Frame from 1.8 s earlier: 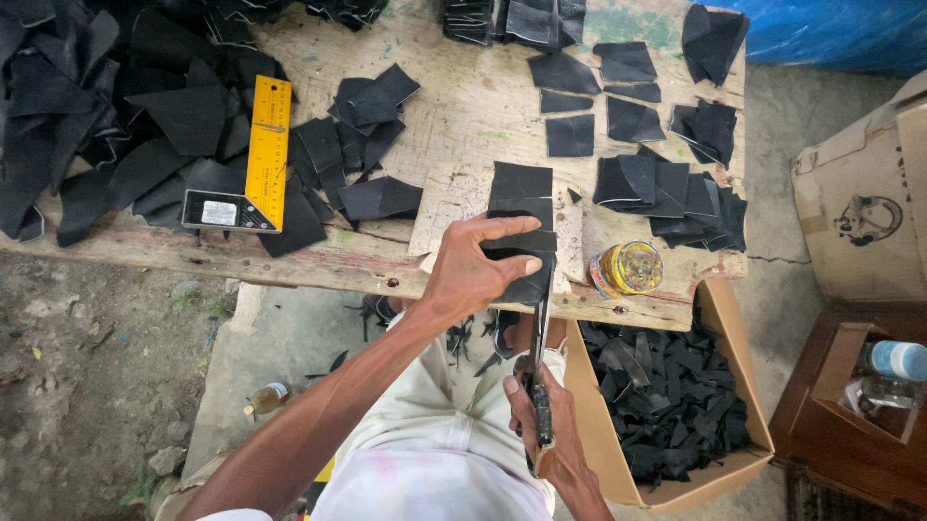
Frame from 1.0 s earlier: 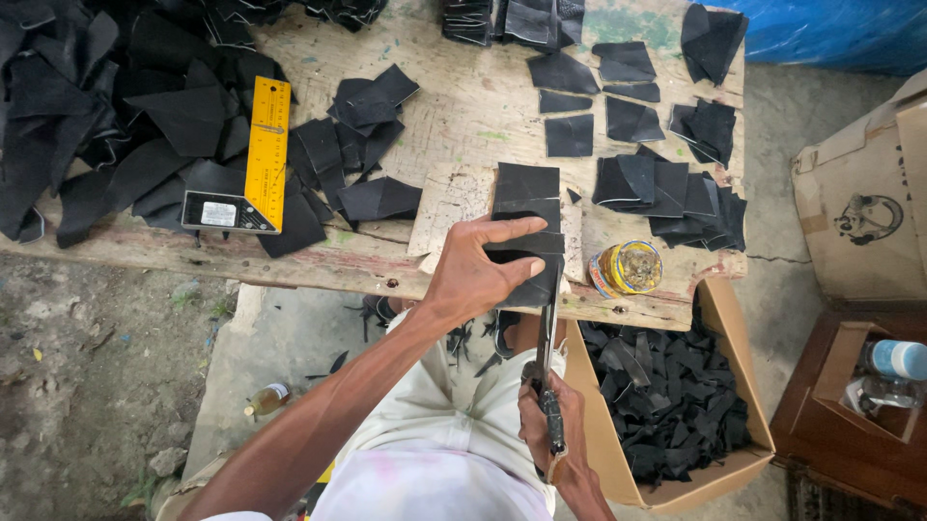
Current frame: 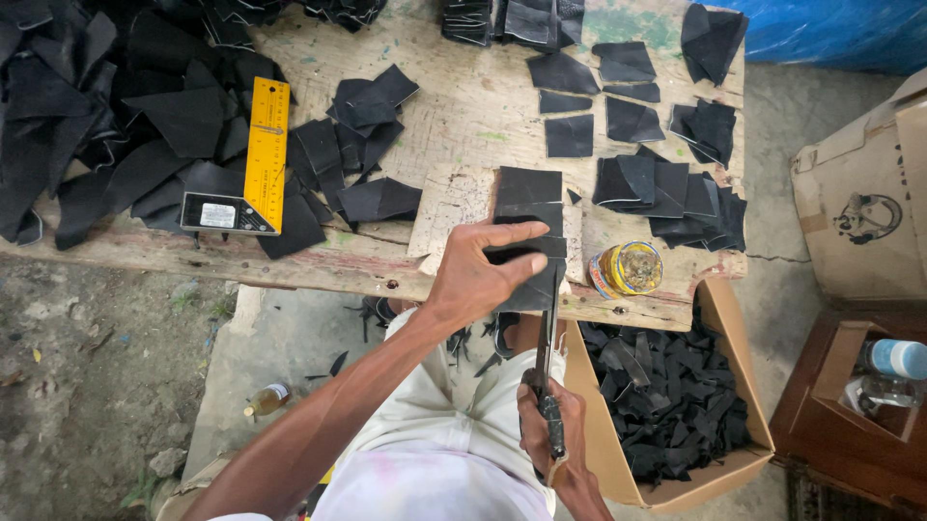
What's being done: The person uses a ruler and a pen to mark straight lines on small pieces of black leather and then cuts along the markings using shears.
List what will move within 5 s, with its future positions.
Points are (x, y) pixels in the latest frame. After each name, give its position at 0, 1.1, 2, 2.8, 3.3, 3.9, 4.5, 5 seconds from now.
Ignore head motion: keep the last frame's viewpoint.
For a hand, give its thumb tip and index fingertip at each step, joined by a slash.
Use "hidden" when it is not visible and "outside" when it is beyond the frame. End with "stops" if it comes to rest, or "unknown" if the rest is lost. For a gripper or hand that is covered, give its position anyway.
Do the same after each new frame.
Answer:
large metal shears: (546, 376) (556, 378) (557, 379) (553, 378) (558, 381) (557, 383) (553, 386) (561, 390)
rectangular black leather piece: (529, 242) (542, 262) (542, 269) (541, 276) (541, 285) (543, 287) (545, 298) (547, 316)
left hand: (541, 265)/(543, 229) (555, 277)/(555, 236) (554, 281)/(555, 241) (552, 280)/(555, 235) (556, 291)/(559, 246) (556, 294)/(560, 248) (558, 301)/(563, 257) (561, 317)/(568, 271)
right hand: (522, 388)/(520, 398) (532, 382)/(531, 384) (532, 382)/(532, 397) (530, 378)/(533, 388) (534, 371)/(536, 384) (534, 378)/(536, 392) (527, 381)/(529, 394) (533, 368)/(538, 375)

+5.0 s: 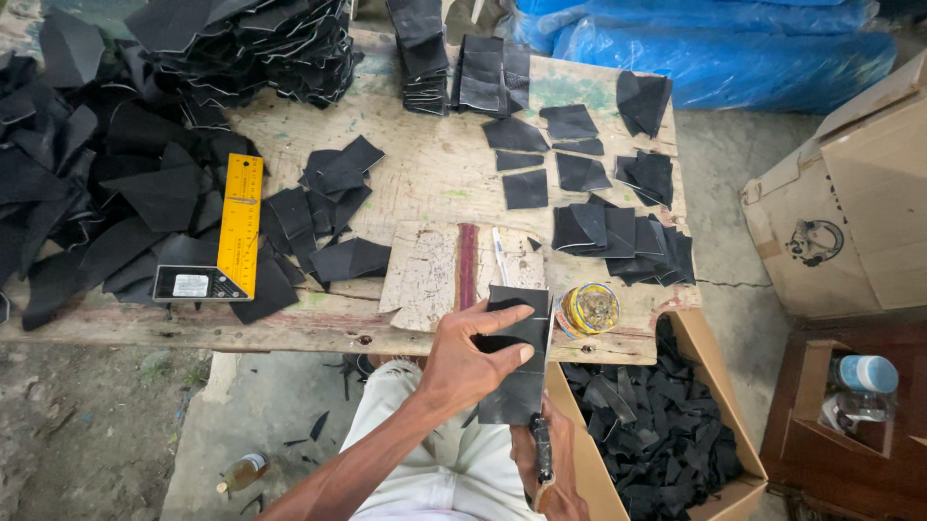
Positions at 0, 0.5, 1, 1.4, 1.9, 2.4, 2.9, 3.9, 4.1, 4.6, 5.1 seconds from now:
large metal shears: (540, 426) (541, 431) (533, 431) (530, 427) (534, 409) (528, 412) (529, 402) (626, 341) (651, 371) (582, 356) (550, 409)
rectangular black leather piece: (514, 353) (515, 357) (511, 365) (508, 367) (504, 363) (504, 362) (488, 342) (511, 396) (517, 328) (520, 293) (501, 249)
left hand: (528, 353)/(530, 309) (527, 357)/(529, 312) (522, 363)/(527, 321) (521, 369)/(524, 325) (516, 362)/(520, 319) (518, 361)/(520, 318) (501, 337)/(498, 295) (484, 405)/(519, 341) (505, 350)/(519, 306) (522, 321)/(532, 280) (508, 267)/(514, 231)
right hand: (511, 406)/(518, 413) (515, 418)/(513, 424) (507, 418)/(508, 424) (507, 421)/(507, 421) (516, 418)/(511, 435) (504, 415)/(499, 422) (503, 409)/(504, 425) (586, 350)/(584, 349) (608, 366)/(602, 363) (545, 361)/(539, 359) (517, 420)/(520, 419)

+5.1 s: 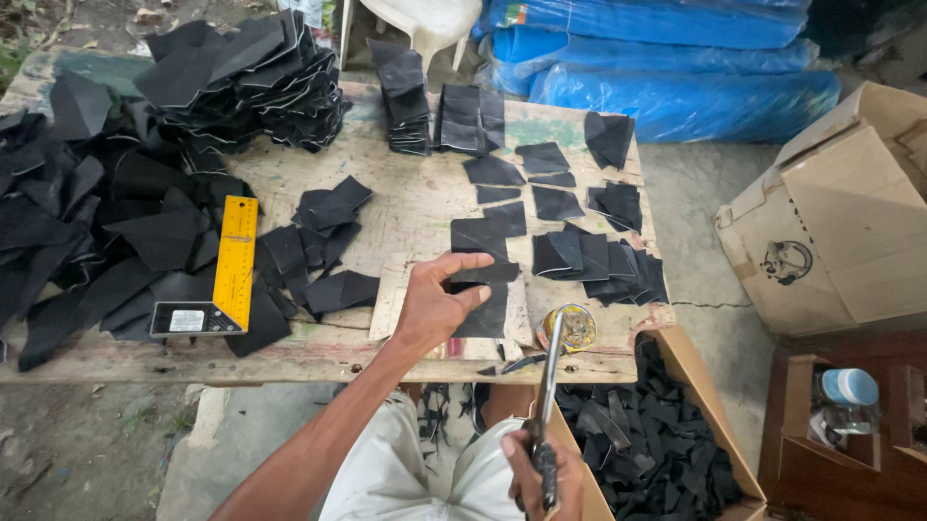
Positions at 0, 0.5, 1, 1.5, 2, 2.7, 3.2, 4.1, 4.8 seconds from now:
large metal shears: (539, 430) (524, 442) (526, 433) (524, 429) (523, 425) (527, 417) stops
rectangular black leather piece: (481, 276) (491, 280) (494, 277) (498, 281) (499, 283) stops
left hand: (488, 293)/(492, 260) (501, 302)/(503, 264) (507, 312)/(505, 260) (509, 316)/(508, 263) stops
right hand: (507, 442)/(511, 442) (494, 452)/(498, 460) (505, 446)/(500, 456) (500, 441)/(499, 432) (499, 431)/(499, 429) (500, 429)/(508, 428) (502, 429)/(509, 427) (514, 436)/(514, 443) (514, 437)/(516, 448)

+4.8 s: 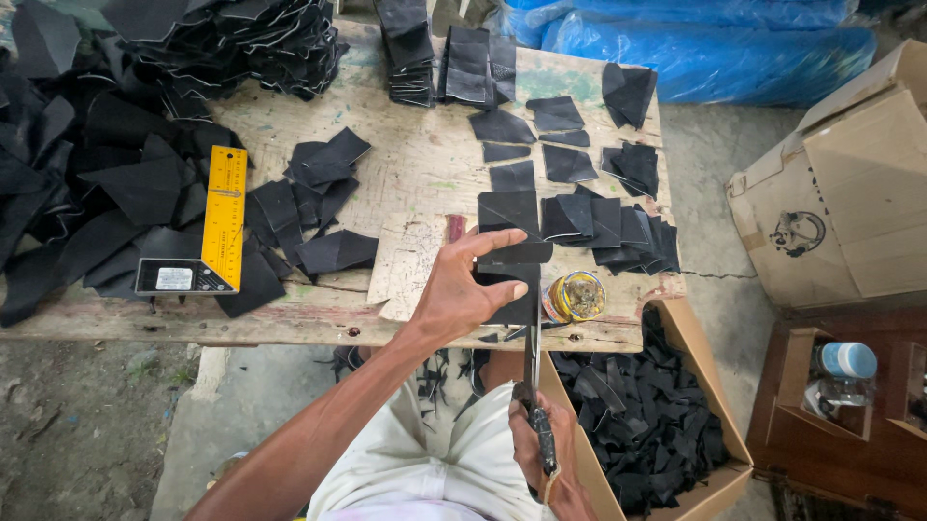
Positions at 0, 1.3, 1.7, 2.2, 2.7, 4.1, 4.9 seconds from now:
rectangular black leather piece: (510, 258) (518, 277) (520, 278) (520, 279) (518, 283) (524, 312) (521, 324)
left hand: (522, 290)/(523, 236) (531, 298)/(533, 243) (532, 295)/(533, 241) (534, 295)/(535, 244) (531, 282)/(531, 250) (538, 309)/(539, 263) (536, 312)/(540, 270)
right hand: (513, 408)/(515, 419) (510, 391)/(519, 402) (518, 394)/(518, 397) (521, 396)/(523, 410) (515, 397)/(518, 418) (520, 395)/(523, 408) (521, 396)/(523, 399)

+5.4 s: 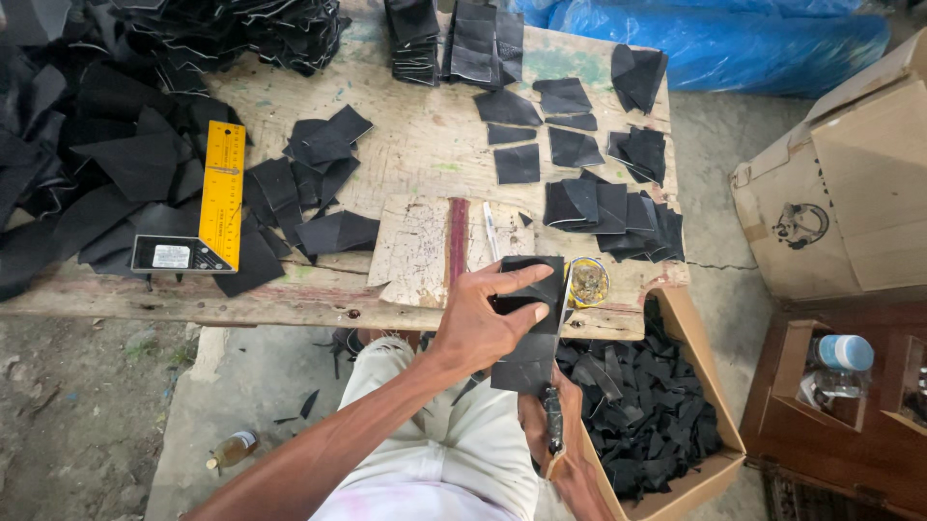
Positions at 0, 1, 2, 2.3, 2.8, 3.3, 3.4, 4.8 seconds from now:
large metal shears: (550, 394) (542, 396) (539, 389) (504, 341) (464, 302) (445, 314) stops
rectangular black leather piece: (529, 323) (520, 326) (498, 333) (453, 267) (420, 220) (474, 264) (476, 264) (514, 62)
left hand: (542, 311)/(549, 268) (536, 318)/(543, 270) (510, 316)/(507, 256) (450, 250)/(428, 185) (404, 197)/(398, 147) (467, 219)/(483, 214) (453, 199)/(481, 213) (505, 48)/(505, 29)
right hand: (524, 382)/(525, 378) (515, 388)/(519, 405) (504, 380)/(511, 387) (497, 375)/(518, 353) (465, 328)/(473, 293) (479, 301)/(475, 292) (481, 302)/(477, 294) (516, 353)/(516, 335)

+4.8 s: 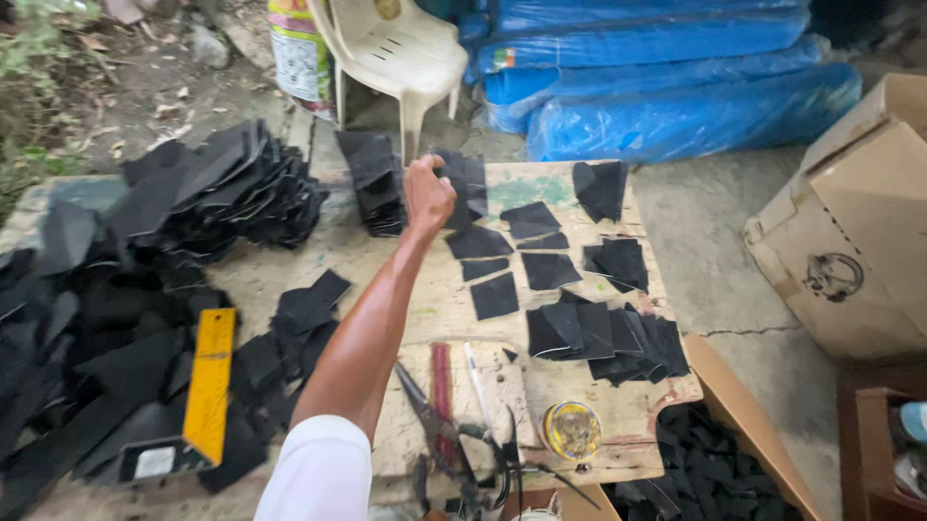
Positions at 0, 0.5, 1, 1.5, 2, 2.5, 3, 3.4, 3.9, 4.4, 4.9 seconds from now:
rectangular black leather piece: (455, 185) (442, 179) (436, 170) stops
square black leather piece: (494, 297) (494, 297) (503, 286) (585, 498) (609, 475) (603, 439) (609, 453) (562, 429) (549, 420) (561, 432) (565, 438)
narrow black leather strip: (484, 268) (484, 268) (484, 268) (484, 268) (501, 253) (496, 267) (502, 255) (509, 401) (495, 401) (504, 410) (510, 413)
left hand: (443, 177)/(439, 161) (469, 200)/(476, 181) (504, 292)/(492, 271) (546, 470)/(552, 447) (488, 269)/(490, 251) (475, 264)/(477, 248) (486, 273)/(491, 255) (491, 440)/(505, 402) (483, 455)/(494, 401) (497, 468)/(506, 409) (500, 472)/(511, 414)

